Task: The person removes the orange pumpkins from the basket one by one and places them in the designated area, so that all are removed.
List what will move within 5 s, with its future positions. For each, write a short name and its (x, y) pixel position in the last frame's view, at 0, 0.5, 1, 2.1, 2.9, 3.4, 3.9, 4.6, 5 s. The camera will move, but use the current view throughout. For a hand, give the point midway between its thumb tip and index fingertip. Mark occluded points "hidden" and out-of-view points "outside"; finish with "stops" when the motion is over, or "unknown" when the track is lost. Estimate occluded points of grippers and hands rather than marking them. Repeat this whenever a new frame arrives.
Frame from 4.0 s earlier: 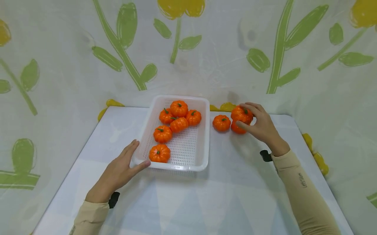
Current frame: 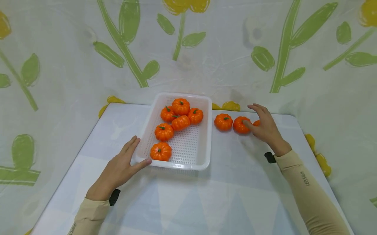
small orange pumpkin: (161, 152) (161, 152) (161, 152) (161, 152) (161, 152) (160, 152) (160, 152) (160, 149) (168, 132)
right hand: (246, 115) (222, 118) (199, 113) (157, 124) (157, 148) (157, 153) (157, 154) (157, 150) (166, 132)

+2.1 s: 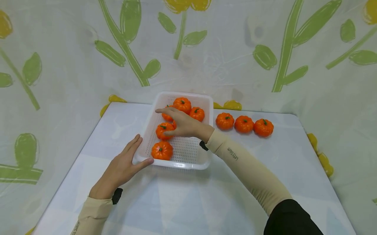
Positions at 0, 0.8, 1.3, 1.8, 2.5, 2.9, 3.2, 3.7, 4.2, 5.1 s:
small orange pumpkin: (162, 151) (162, 151) (161, 151) (161, 151) (161, 148) (169, 131) (184, 121) (212, 115) (231, 121) (236, 133)
right hand: (158, 123) (158, 147) (158, 152) (158, 154) (158, 149) (167, 131) (183, 121) (210, 116) (230, 121) (234, 134)

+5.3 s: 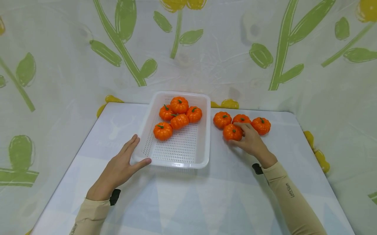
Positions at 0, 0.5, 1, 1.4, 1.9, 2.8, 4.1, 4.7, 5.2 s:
right hand: (231, 133) (231, 135) (231, 135) (231, 135) (232, 131) (214, 111) (169, 93) (172, 100) (174, 103)

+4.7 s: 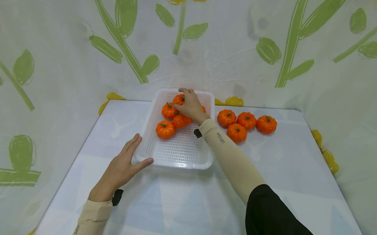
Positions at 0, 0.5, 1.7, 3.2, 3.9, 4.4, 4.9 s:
small orange pumpkin: (180, 102) (181, 102) (186, 91) (250, 115) (264, 129) (262, 134) (258, 137)
right hand: (175, 98) (176, 101) (181, 91) (245, 113) (258, 127) (257, 134) (255, 136)

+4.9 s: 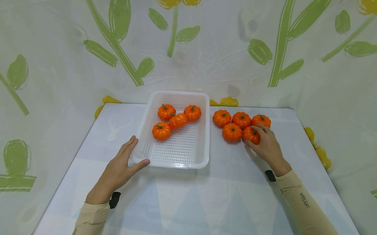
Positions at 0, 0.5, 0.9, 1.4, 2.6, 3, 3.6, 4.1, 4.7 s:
right hand: (249, 135) (248, 135) (249, 133) (246, 125) (200, 101) (186, 101) (184, 111) (186, 114) (186, 115)

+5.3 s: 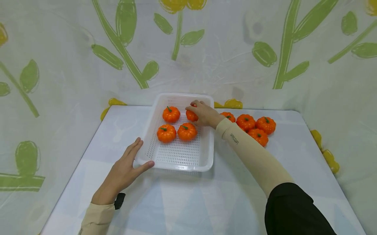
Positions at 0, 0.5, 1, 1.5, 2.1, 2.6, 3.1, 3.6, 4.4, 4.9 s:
small orange pumpkin: (193, 114) (192, 111) (201, 105) (216, 112) (234, 132) (242, 149) (238, 154) stops
right hand: (187, 116) (187, 113) (196, 108) (211, 113) (229, 134) (238, 152) (234, 158) (232, 159) (233, 146) (213, 133)

